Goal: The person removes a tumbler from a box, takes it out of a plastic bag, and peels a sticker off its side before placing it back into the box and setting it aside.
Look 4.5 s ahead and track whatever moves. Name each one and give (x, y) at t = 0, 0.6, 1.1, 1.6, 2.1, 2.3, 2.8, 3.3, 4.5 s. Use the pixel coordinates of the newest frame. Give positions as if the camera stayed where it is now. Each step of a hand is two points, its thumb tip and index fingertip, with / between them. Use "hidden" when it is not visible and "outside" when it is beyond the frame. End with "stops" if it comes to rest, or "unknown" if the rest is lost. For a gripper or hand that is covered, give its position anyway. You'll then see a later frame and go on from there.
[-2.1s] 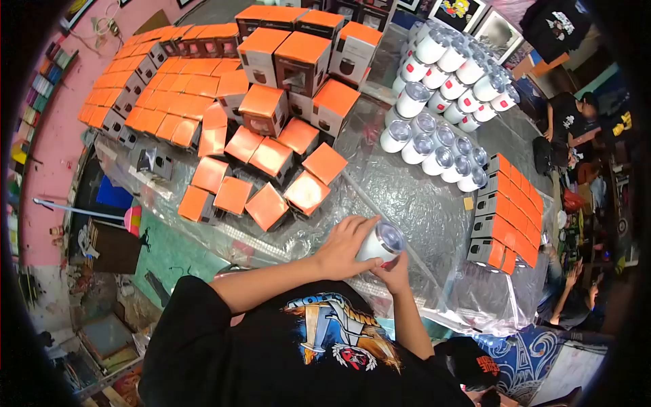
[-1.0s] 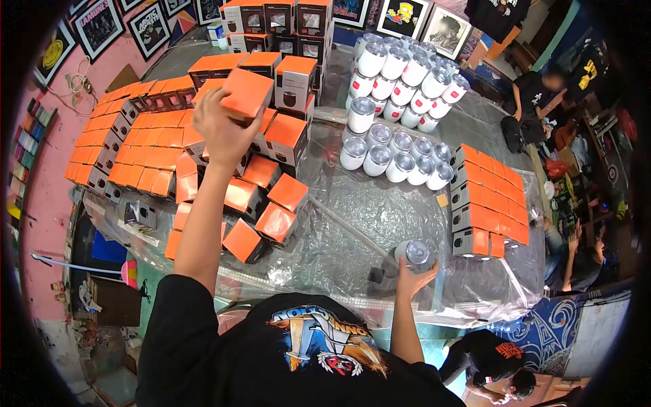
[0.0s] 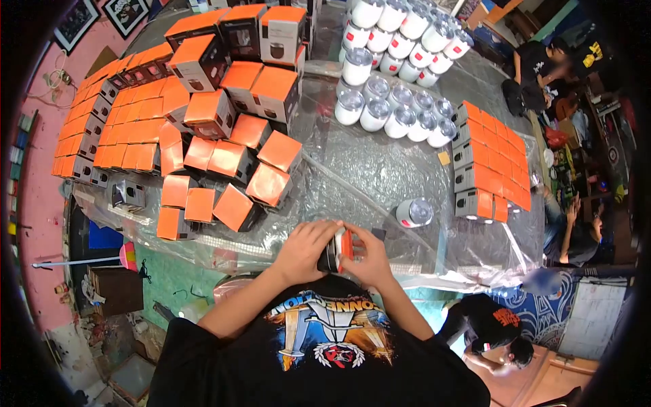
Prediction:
orange-topped cardboard box: (335, 250) (335, 251) (333, 254) (330, 252) (330, 247) (331, 244) (335, 246) (341, 239) (345, 201)
left hand: (328, 269)/(340, 220) (332, 267)/(345, 225) (328, 268)/(343, 231) (317, 266)/(331, 232) (324, 262)/(333, 229) (321, 262)/(328, 232) (323, 266)/(338, 229) (328, 259)/(349, 227) (333, 243)/(309, 221)
right hand: (341, 256)/(347, 224) (351, 256)/(353, 232) (350, 258)/(353, 237) (371, 250)/(371, 232) (349, 260)/(341, 247) (349, 261)/(346, 250) (348, 261)/(352, 218) (342, 246)/(344, 239) (429, 260)/(434, 242)

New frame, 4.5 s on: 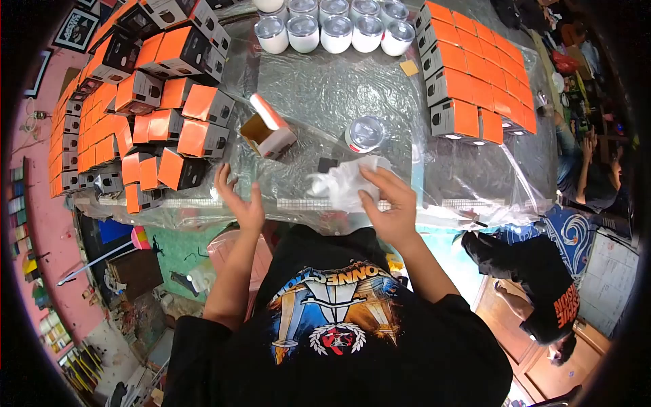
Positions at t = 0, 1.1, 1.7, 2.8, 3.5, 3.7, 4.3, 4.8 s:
white lidded tumbler with red logo: (364, 135) (364, 135) (364, 135) (364, 136) (370, 182) (363, 182) (354, 187) (360, 178)
translucent plastic bag: (349, 184) (352, 207) (345, 205) (296, 190) (286, 188) (294, 186) (302, 184) (310, 168)
left hand: (257, 183)/(223, 165) (317, 204)/(312, 199) (282, 193)/(278, 185) (265, 193)/(289, 169) (268, 189)/(283, 166) (285, 190)/(294, 161) (344, 193)/(321, 170) (359, 201)/(317, 178)
right hand: (363, 195)/(363, 170) (364, 232)/(348, 189) (366, 211)/(356, 189) (370, 155)/(364, 130) (399, 201)/(397, 154) (389, 207)/(394, 158) (373, 222)/(387, 170) (374, 215)/(398, 171)

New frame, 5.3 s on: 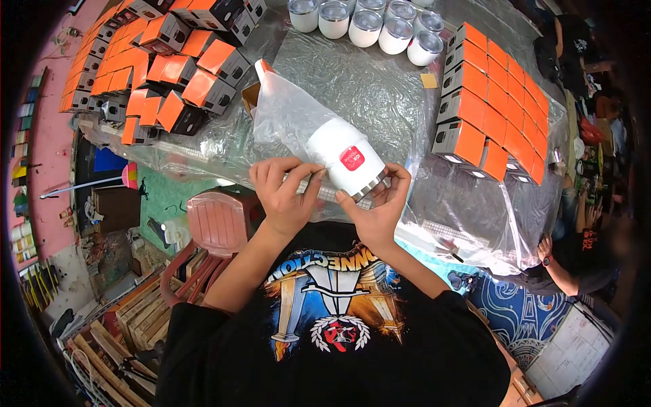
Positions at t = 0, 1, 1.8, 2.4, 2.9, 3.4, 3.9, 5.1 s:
white lidded tumbler with red logo: (347, 159) (346, 163) (339, 165) (329, 166) (328, 160) (332, 162) (334, 166) (323, 190)
translucent plastic bag: (300, 124) (298, 130) (294, 121) (295, 135) (302, 136) (314, 144) (314, 149) (317, 189)
left hand: (315, 174)/(315, 168) (330, 173)/(326, 165) (331, 193)/(243, 136) (336, 199)/(335, 159) (342, 203)/(347, 159) (347, 201)/(345, 158) (340, 196)/(338, 156) (296, 160)/(327, 163)
right hand: (339, 195)/(384, 164) (335, 198)/(384, 168) (333, 202)/(376, 163) (331, 209)/(358, 163) (329, 211)/(362, 163) (330, 215)/(377, 167) (325, 216)/(372, 165) (343, 189)/(341, 184)

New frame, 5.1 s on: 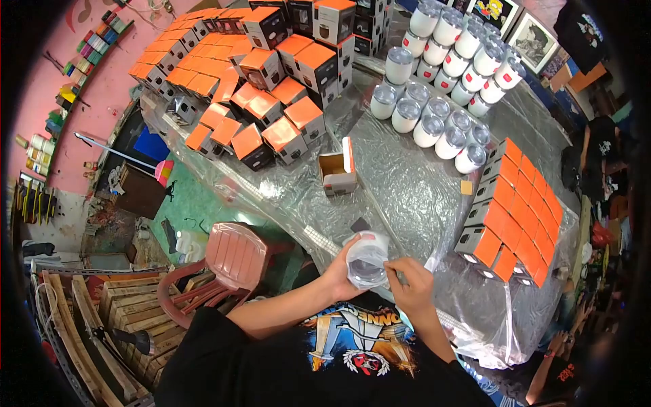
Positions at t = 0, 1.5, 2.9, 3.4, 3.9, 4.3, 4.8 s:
white lidded tumbler with red logo: (367, 260) (344, 240) (304, 209) (294, 210) (296, 216) (296, 208) (303, 211)
translucent plastic bag: (367, 258) (350, 241) (304, 208) (296, 208) (304, 213) (299, 205) (301, 210)
left hand: (355, 231)/(378, 240) (345, 241)/(338, 229) (285, 231)/(296, 208) (279, 224)/(318, 203) (309, 198)/(322, 206) (312, 194)/(328, 201) (328, 162)/(332, 134)
right hand: (390, 263)/(390, 259) (393, 265)/(399, 260) (309, 215)/(327, 195) (302, 198)/(314, 200) (346, 200)/(347, 204) (293, 206)/(309, 188) (298, 212)/(319, 200)

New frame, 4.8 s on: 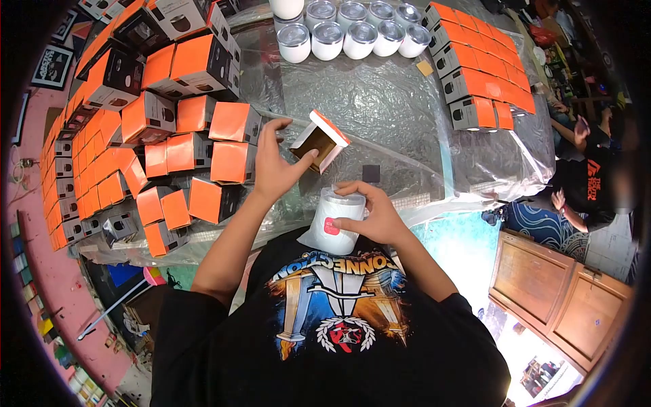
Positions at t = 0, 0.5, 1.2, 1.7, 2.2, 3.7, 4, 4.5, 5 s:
white lidded tumbler with red logo: (337, 221) (349, 213) (356, 166) (347, 165) (337, 165) hidden hidden hidden hidden
orange-topped cardboard box: (318, 146) (324, 148) (334, 138) (334, 154) (335, 159) (339, 160) (336, 163) stops
translucent plastic bag: (334, 222) (344, 216) (352, 166) (347, 165) (337, 165) hidden hidden hidden hidden
left hand: (310, 151)/(288, 120) (317, 141)/(315, 118) (316, 146)/(324, 133) (309, 154)/(316, 135) (311, 159)/(320, 135) (334, 179)/(333, 155) (331, 182)/(326, 145) (328, 183)/(319, 140) (333, 189)/(334, 139)
right hand: (334, 226)/(338, 196) (354, 213)/(352, 186) (357, 169)/(375, 146) (339, 179)/(355, 162) (341, 190)/(336, 177) (360, 155)/(378, 136) (343, 186)/(338, 170) (346, 187)/(340, 175) (347, 193)/(340, 180)

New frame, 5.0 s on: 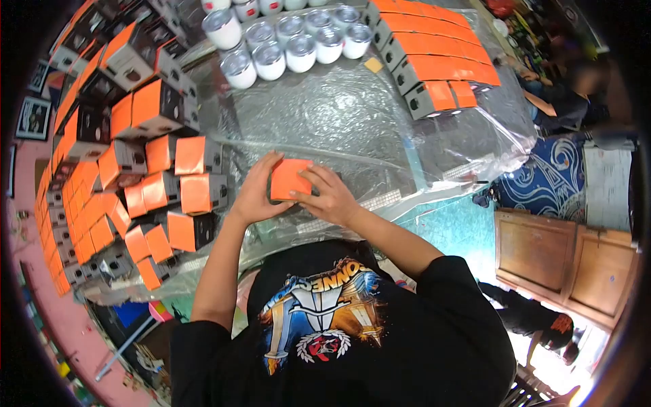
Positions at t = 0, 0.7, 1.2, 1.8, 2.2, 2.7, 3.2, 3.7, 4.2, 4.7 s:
orange-topped cardboard box: (292, 181) (440, 168) (481, 100) (468, 97) stops
white lidded tumbler with red logo: (222, 30) (222, 30) (222, 30) (222, 30) (222, 30) (222, 30) (222, 30) (223, 27) (260, 77) (315, 221)
left hand: (290, 203)/(281, 156) (408, 199)/(386, 159) (342, 215)/(328, 202) (327, 286)/(316, 281) (326, 258)/(312, 256) (327, 267)/(311, 265) (317, 276)/(312, 274) (302, 307)/(288, 306) (208, 292)/(172, 294) (303, 212)/(305, 170)
right hand: (305, 204)/(293, 194) (423, 182)/(449, 168) (470, 111)/(490, 107) (463, 109)/(473, 101) (459, 111)/(490, 109) (438, 113)/(481, 102) (416, 105)/(444, 77) (203, 34)/outside (266, 59)/(261, 61) (335, 199)/(335, 165)

